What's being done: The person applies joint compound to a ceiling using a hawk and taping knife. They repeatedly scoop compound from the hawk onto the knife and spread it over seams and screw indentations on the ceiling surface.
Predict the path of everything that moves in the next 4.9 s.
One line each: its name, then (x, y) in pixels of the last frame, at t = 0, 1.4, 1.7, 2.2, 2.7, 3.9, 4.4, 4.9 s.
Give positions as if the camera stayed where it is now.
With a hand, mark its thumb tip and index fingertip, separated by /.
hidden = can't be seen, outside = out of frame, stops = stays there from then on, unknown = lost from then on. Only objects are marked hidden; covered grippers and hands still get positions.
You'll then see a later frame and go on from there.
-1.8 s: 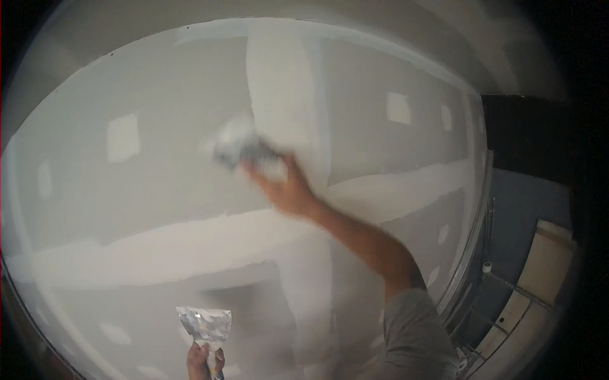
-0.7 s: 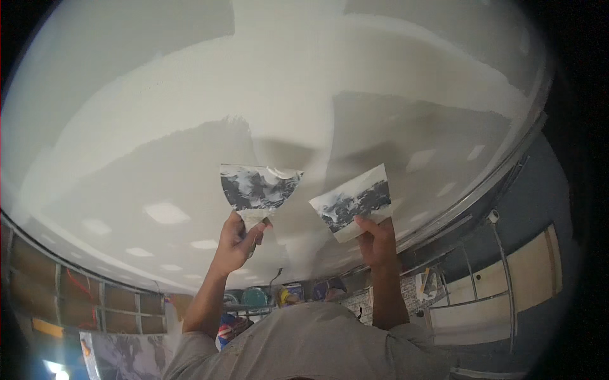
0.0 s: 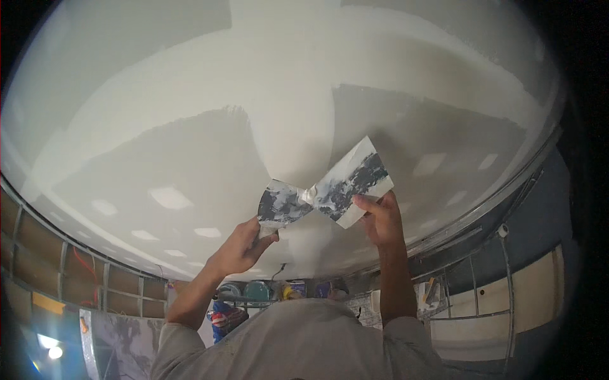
metal putty knife with handle: (280, 209) (251, 253) (236, 264) (196, 265) (154, 269) (108, 269) (90, 265) (119, 278)
wide rectangular scraper blade: (352, 182) hidden hidden hidden hidden (147, 249) (115, 241) (81, 204)
left hand: (277, 238)/(276, 230) (251, 283)/(253, 276) (237, 288)/(239, 281) (193, 288)/(198, 281) (156, 290)/(159, 284) (110, 283)/(112, 279) (92, 282)/(92, 281) (120, 291)/(123, 293)

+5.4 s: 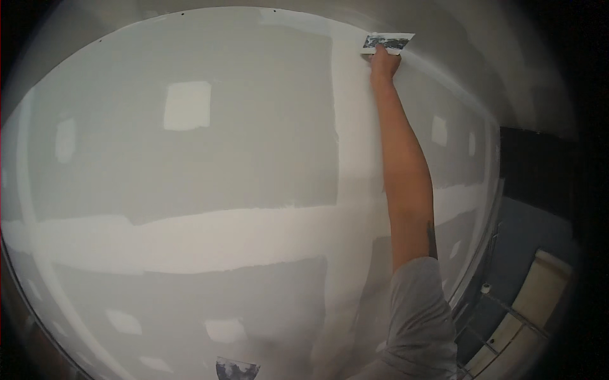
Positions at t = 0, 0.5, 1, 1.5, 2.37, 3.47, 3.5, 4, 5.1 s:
metal putty knife with handle: (237, 371) (282, 373) outside (285, 378) (370, 315) (396, 308) (396, 308) (399, 313) (387, 335)
wide rectangular scraper blade: (386, 44) (405, 64) (426, 88) (433, 81) (416, 307) (428, 276) (427, 276) (429, 271) (456, 109)
left hand: outside outside outside outside (380, 327)/(372, 320) (404, 322)/(401, 319) (403, 323)/(401, 319) (401, 330)/(397, 321) (394, 344)/(392, 345)
right hand: (377, 44)/(380, 42) (397, 61)/(398, 60) (417, 90)/(419, 86) (426, 80)/(427, 78) (415, 301)/(410, 308) (435, 280)/(427, 269) (434, 280)/(426, 269) (435, 275)/(428, 264) (453, 107)/(453, 104)

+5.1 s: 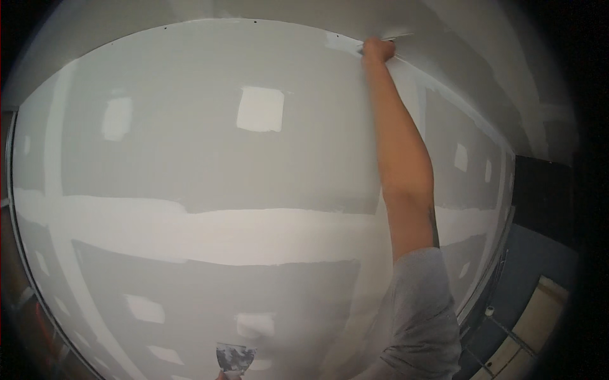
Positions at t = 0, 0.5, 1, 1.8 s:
metal putty knife with handle: (234, 362) (259, 371) (264, 379) (209, 341)
wide rectangular scraper blade: (383, 43) (384, 56) (392, 61) (246, 338)
left hand: (238, 379)/(240, 379) outside outside (211, 354)/(218, 357)
right hand: (375, 38)/(378, 39) (372, 58)/(378, 58) (379, 59)/(386, 58) (257, 345)/(237, 332)

